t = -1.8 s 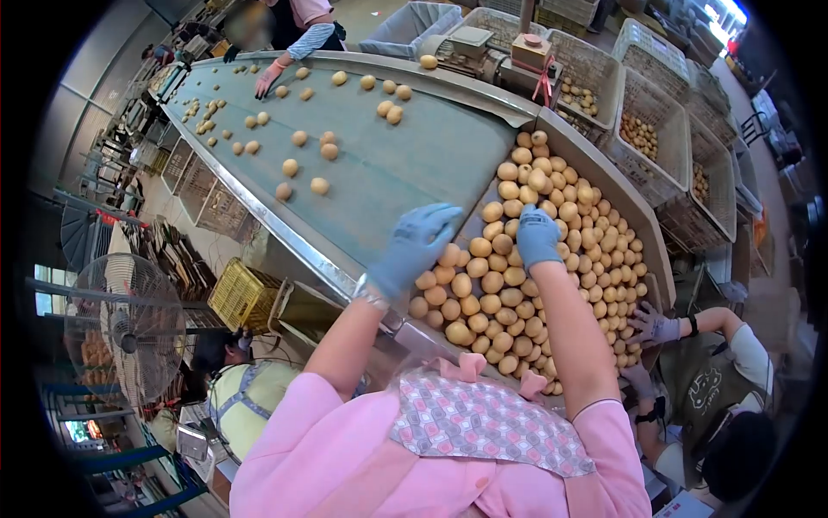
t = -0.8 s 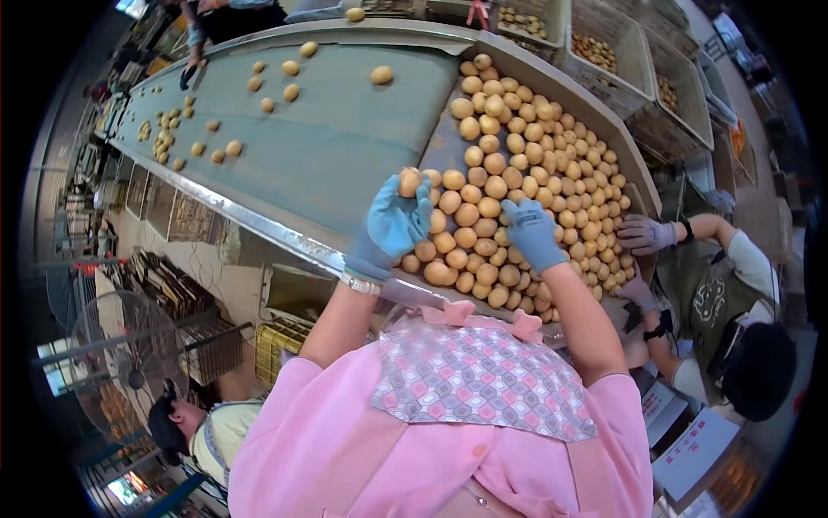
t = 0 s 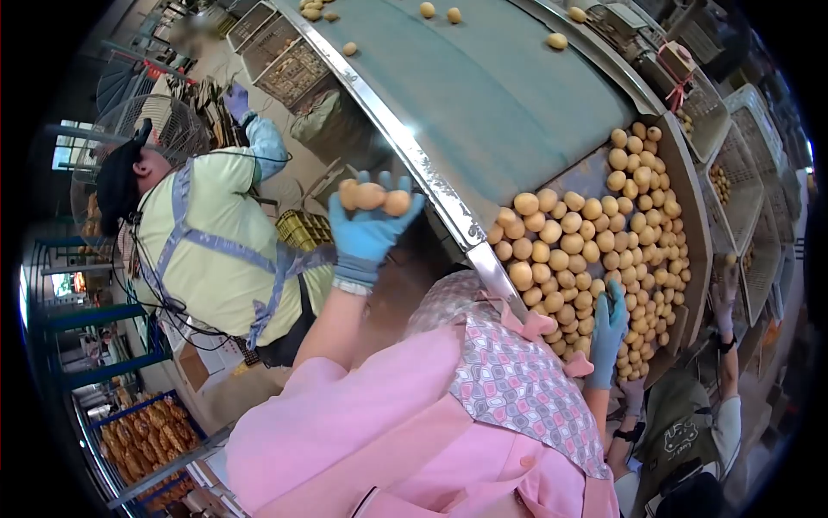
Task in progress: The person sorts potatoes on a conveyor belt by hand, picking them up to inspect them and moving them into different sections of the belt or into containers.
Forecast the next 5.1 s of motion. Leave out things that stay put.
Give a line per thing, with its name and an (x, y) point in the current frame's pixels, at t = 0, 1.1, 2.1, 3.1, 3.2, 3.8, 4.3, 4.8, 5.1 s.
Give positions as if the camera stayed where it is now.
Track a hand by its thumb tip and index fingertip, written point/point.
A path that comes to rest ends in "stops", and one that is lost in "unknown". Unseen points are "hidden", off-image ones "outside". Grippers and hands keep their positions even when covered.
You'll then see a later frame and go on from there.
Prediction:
cardboard box of potatoes: hidden hidden (666, 385) (586, 385) (564, 385) (418, 462) hidden hidden hidden
left hand: (337, 192)/(369, 173) (563, 213)/(564, 214) (537, 228)/(554, 213) (517, 251)/(509, 247) (518, 251)/(508, 246) (518, 243)/(510, 236) (521, 252)/(511, 247) (521, 255)/(513, 253) (522, 246)/(524, 239)
right hand: (601, 297)/(611, 280) (559, 286)/(561, 273) (593, 402)/(597, 396) (559, 360)/(558, 359) (533, 371)/(531, 370) (436, 441)/(434, 441) (447, 430)/(447, 427) (560, 366)/(565, 357) (557, 364)/(562, 352)

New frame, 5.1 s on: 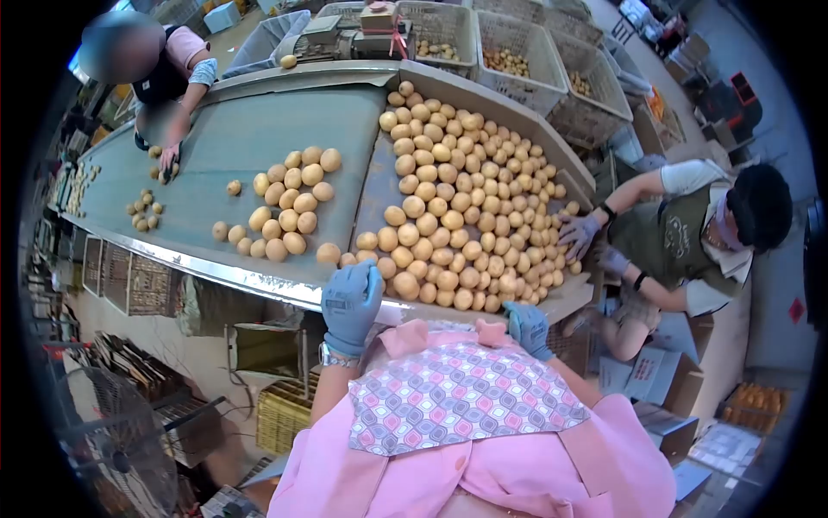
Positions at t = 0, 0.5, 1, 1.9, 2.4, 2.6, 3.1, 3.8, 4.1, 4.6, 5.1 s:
cluster of yellow potatoes: (288, 203) (317, 189) hidden hidden hidden hidden hidden hidden hidden hidden hidden
yellow potato: hidden hidden hidden hidden hidden hidden hidden (498, 183) (472, 206) hidden hidden
left hand: (375, 272)/(372, 265) (323, 201)/(327, 174) (294, 195)/(291, 175) (355, 202)/(357, 181) (363, 202)/(369, 184) (382, 216)/(388, 192) (380, 226)/(392, 208) (380, 216)/(386, 200) (382, 220)/(390, 202) (379, 212)/(387, 192) (406, 243)/(415, 211)
right hand: (512, 316)/(506, 305) (510, 313)/(507, 304) (511, 312)/(509, 304) (414, 192)/(426, 159) (534, 256)/(560, 242) (479, 273)/(497, 248) (485, 238)/(484, 229) (499, 189)/(498, 178) (472, 208)/(457, 207) (456, 140)/(461, 128) (464, 268)/(458, 236)

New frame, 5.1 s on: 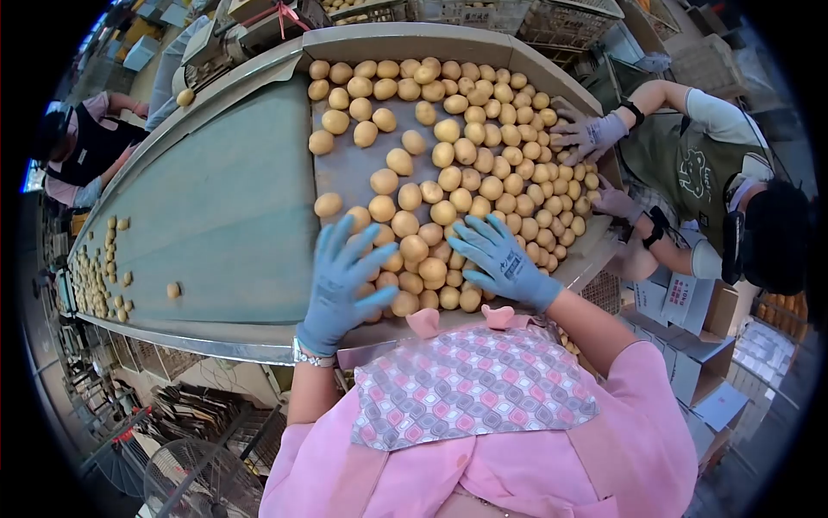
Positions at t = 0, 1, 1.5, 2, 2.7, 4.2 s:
left hand: (388, 282)/(385, 243) (345, 253)/(342, 222) (299, 261)/(301, 230) (289, 264)/(289, 234) (354, 259)/(350, 236) (427, 239)/(448, 220)
right hand: (467, 270)/(450, 237) (477, 273)/(458, 256) (484, 253)/(477, 225) (407, 227)/(398, 201) (365, 241)/(368, 246) (530, 302)/(530, 285)

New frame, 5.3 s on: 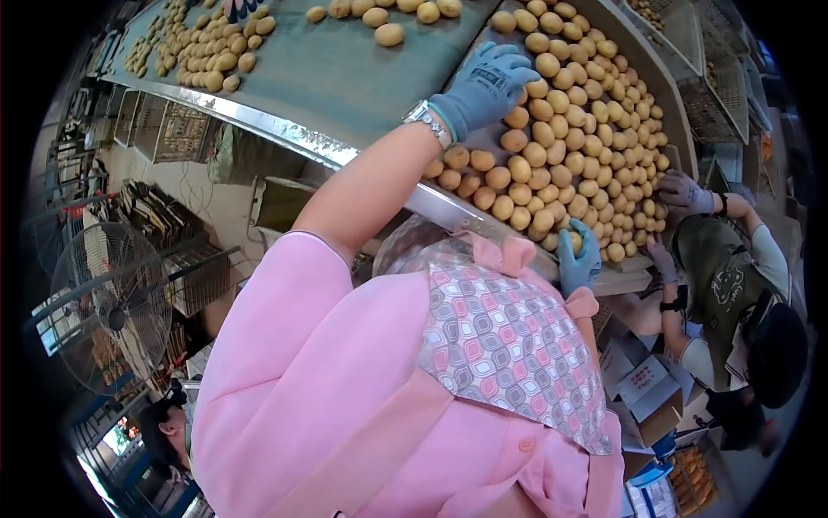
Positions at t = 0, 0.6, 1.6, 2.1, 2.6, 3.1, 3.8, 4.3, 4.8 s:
large yellow potato: (571, 242) (570, 243) (589, 169) (588, 187) hidden hidden hidden hidden hidden
left hand: (519, 87)/(532, 81) (520, 86)/(533, 77) (504, 158)/(551, 135) (488, 55)/(520, 36) (453, 56)/(468, 31) (438, 54)/(454, 32) (400, 25)/(418, 5) (405, 22)/outside (369, 37)/outside
right hand: (561, 234)/(573, 222) (560, 234)/(570, 221) (575, 183)/(595, 152) (581, 185)/(576, 172) (533, 150)/(543, 117) (540, 170)/(554, 139) (535, 151)/(554, 127) (482, 169)/(495, 130) (487, 132)/(501, 83)

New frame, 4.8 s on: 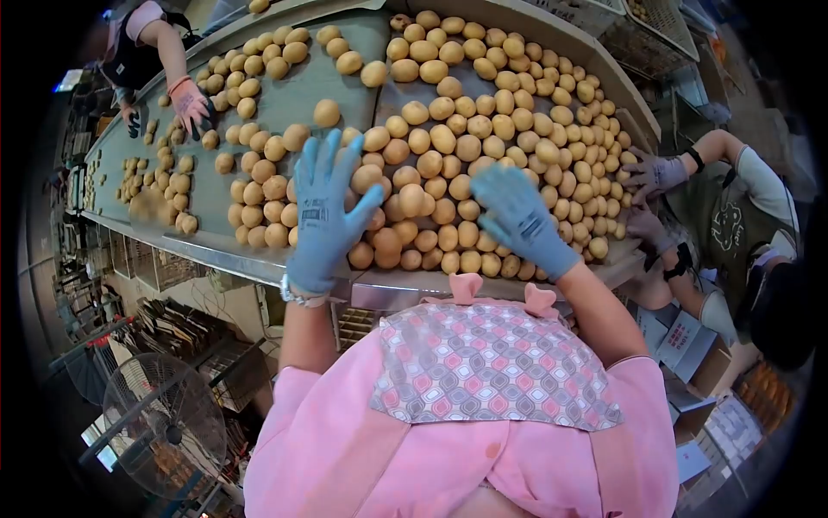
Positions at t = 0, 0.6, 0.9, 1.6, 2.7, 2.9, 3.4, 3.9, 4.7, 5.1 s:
yellow potato: hidden hidden hidden hidden hidden (386, 112) (427, 155) hidden hidden hidden
left hand: (376, 187)/(361, 142) (391, 217)/(412, 172) (298, 153)/(290, 125) (328, 179)/(331, 156) (401, 218)/(411, 182) (376, 213)/(381, 187) (264, 217)/(251, 177) (270, 172)/(264, 146) (298, 217)/(279, 152) (187, 166)/(178, 158)
right hand: (482, 214)/(480, 173) (487, 237)/(480, 212) (532, 221)/(525, 203) (497, 180)/(477, 172) (412, 129)/(407, 117) (399, 123)/(402, 119) (425, 133)/(421, 141) (407, 180)/(401, 146) (322, 182)/(310, 183) (301, 99)/(289, 91)

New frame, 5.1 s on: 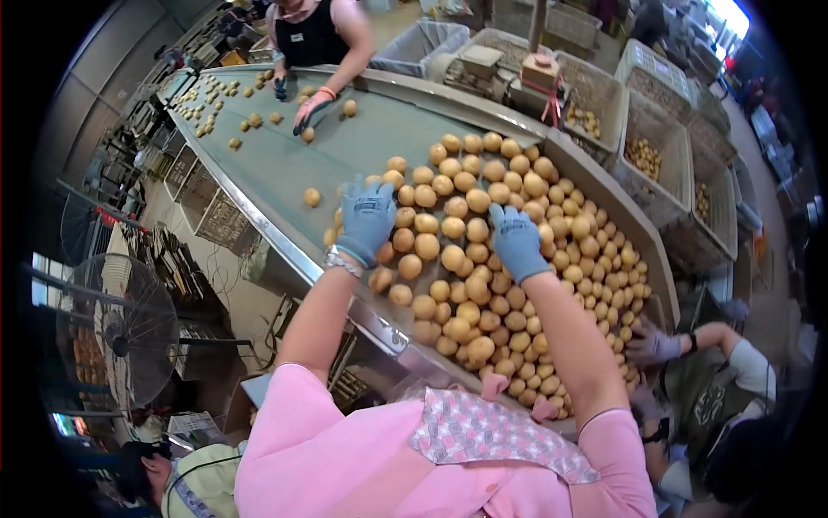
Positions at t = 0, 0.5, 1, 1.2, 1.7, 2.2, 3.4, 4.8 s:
brownish potato: hidden hidden hidden (395, 187) (437, 270) (427, 290) (378, 237) (331, 370)
brownish potato: hidden hidden (531, 246) (545, 259) (465, 275) (458, 295) (398, 252) (342, 378)
brownish potato: hidden hidden (537, 275) (547, 290) (482, 296) (476, 315) (468, 274) (429, 354)
left hand: (395, 203)/(390, 189) (483, 222)/(476, 206) (402, 212)/(407, 186) (398, 192)/(405, 184) (422, 258)/(463, 249) (410, 282)/(453, 264) (352, 237)/(382, 218) (317, 366)/(328, 365)
right hand: (501, 225)/(496, 213) (511, 232)/(502, 223) (545, 247)/(530, 235) (559, 261)/(545, 250) (503, 285)/(514, 243) (462, 325)/(469, 278) (474, 259)/(453, 261) (427, 332)/(410, 337)

